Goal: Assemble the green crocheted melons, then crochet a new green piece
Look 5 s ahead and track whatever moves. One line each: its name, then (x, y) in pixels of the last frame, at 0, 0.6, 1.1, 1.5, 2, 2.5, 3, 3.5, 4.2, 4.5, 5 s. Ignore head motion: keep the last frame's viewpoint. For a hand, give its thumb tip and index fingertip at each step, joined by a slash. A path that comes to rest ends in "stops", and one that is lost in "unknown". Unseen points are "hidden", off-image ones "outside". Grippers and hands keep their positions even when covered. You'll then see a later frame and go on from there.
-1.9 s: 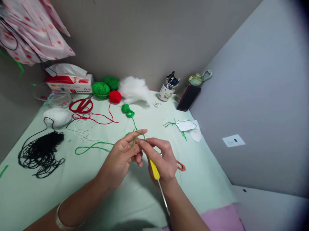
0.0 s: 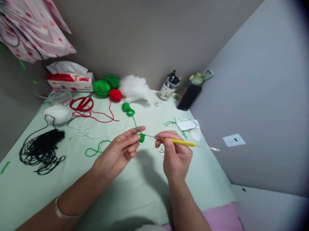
yellow-handled crochet hook: (180, 142) (175, 136) (180, 154) (182, 150) (158, 167) (173, 136) (174, 158) (180, 152) (176, 141) (173, 141) (180, 144)
small green crochet piece in progress: (141, 137) (144, 142) (144, 140) (143, 140) (145, 141) (147, 141) (145, 142) (144, 141) (142, 140) (144, 142) (141, 138)
left hand: (144, 137)/(145, 129) (146, 139)/(148, 129) (146, 139)/(146, 128) (146, 138)/(148, 130) (146, 139)/(148, 131) (148, 139)/(149, 130) (148, 142)/(145, 126) (146, 140)/(144, 126) (144, 137)/(144, 126) (147, 139)/(147, 127) (143, 138)/(146, 131)
right hand: (163, 139)/(155, 137) (165, 135)/(157, 138) (159, 147)/(151, 144) (162, 143)/(154, 139) (149, 147)/(143, 141) (163, 135)/(156, 136) (157, 149)/(149, 144) (159, 146)/(152, 143) (165, 138)/(158, 138) (161, 139)/(154, 139) (161, 139)/(155, 137)

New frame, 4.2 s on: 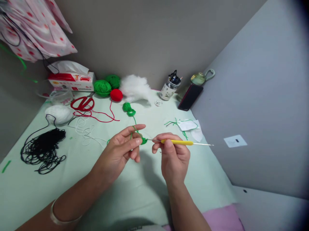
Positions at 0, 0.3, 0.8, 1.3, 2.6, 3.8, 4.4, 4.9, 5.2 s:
yellow-handled crochet hook: (178, 142) (175, 142) (181, 145) (175, 137) (178, 142) (173, 135) (182, 154) (180, 143) (171, 158)
left hand: (145, 138)/(145, 126) (148, 140)/(148, 128) (144, 138)/(147, 131) (148, 142)/(151, 132) (144, 137)/(145, 129) stops
right hand: (166, 139)/(160, 139) (162, 139)/(156, 139) (163, 140)/(156, 138) (167, 136)/(158, 138) (163, 139)/(156, 138) (167, 132)/(159, 137) (161, 147)/(153, 144) (167, 140)/(158, 139) (152, 146)/(145, 140)

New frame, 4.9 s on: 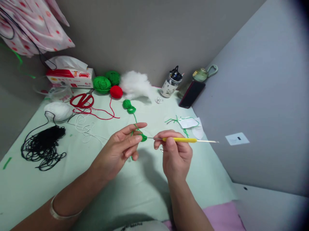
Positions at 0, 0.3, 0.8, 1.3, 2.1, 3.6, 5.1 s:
yellow-handled crochet hook: (181, 140) (171, 155) (173, 139) (172, 160) (169, 157) (174, 140) (180, 141)
right hand: (167, 137)/(159, 136) (152, 143)/(145, 137) (159, 135)/(152, 135) (152, 149)/(144, 141) (154, 144)/(146, 139) (162, 138)/(153, 136) (165, 139)/(157, 138)

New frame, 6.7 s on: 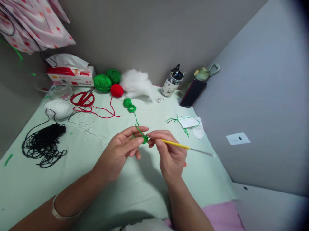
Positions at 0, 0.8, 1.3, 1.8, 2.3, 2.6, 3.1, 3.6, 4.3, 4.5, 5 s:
yellow-handled crochet hook: (176, 144) (175, 135) (174, 136) (179, 134) (152, 169) (177, 139) (180, 138) (175, 133) (153, 168) (180, 140) (177, 146)
right hand: (155, 140)/(148, 137) (163, 133)/(156, 135) (161, 133)/(153, 134) (167, 134)/(158, 137) (147, 146)/(137, 141) (162, 136)/(154, 136) (162, 135)/(156, 135) (165, 132)/(157, 135) (147, 147)/(139, 140) (165, 136)/(157, 137) (157, 139)/(150, 136)

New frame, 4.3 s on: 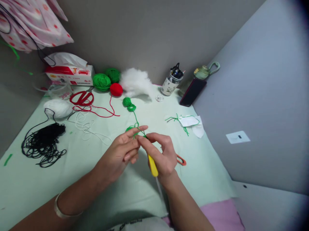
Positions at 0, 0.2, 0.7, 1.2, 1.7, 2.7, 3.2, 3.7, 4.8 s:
yellow-handled crochet hook: (153, 167) (180, 138) (176, 144) (174, 136) (176, 135) (165, 167) (172, 164) (165, 164) (177, 133)
left hand: (146, 136)/(148, 127) (143, 134)/(146, 126) (144, 135)/(147, 130) (145, 136)/(148, 127) (145, 137)/(146, 129) (147, 136)/(147, 128) (145, 134)/(143, 122) (149, 139)/(151, 131) (145, 137)/(146, 127)
right hand: (147, 146)/(139, 139) (164, 135)/(157, 136) (156, 138)/(150, 135) (159, 134)/(154, 133) (163, 132)/(156, 133) (151, 144)/(144, 140) (152, 146)/(146, 141) (150, 145)/(145, 139) (164, 133)/(157, 135)

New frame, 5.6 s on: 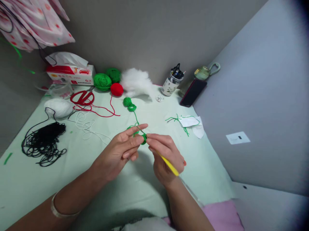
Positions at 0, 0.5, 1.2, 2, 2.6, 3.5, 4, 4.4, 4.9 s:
yellow-handled crochet hook: (170, 166) (180, 142) (171, 136) (172, 132) (164, 129) (169, 129) (164, 129) (160, 128) (168, 130)
left hand: (147, 136)/(149, 127) (145, 136)/(146, 123) (148, 140)/(151, 129) (149, 141)/(143, 117) (141, 137)/(143, 119) (146, 135)/(147, 124) stops
right hand: (151, 146)/(147, 142) (163, 137)/(155, 136) (160, 134)/(154, 136) (164, 128)/(157, 130) (159, 126)/(154, 128) (162, 126)/(157, 127) (160, 124)/(156, 126) (157, 124)/(153, 127) (160, 127)/(155, 131)

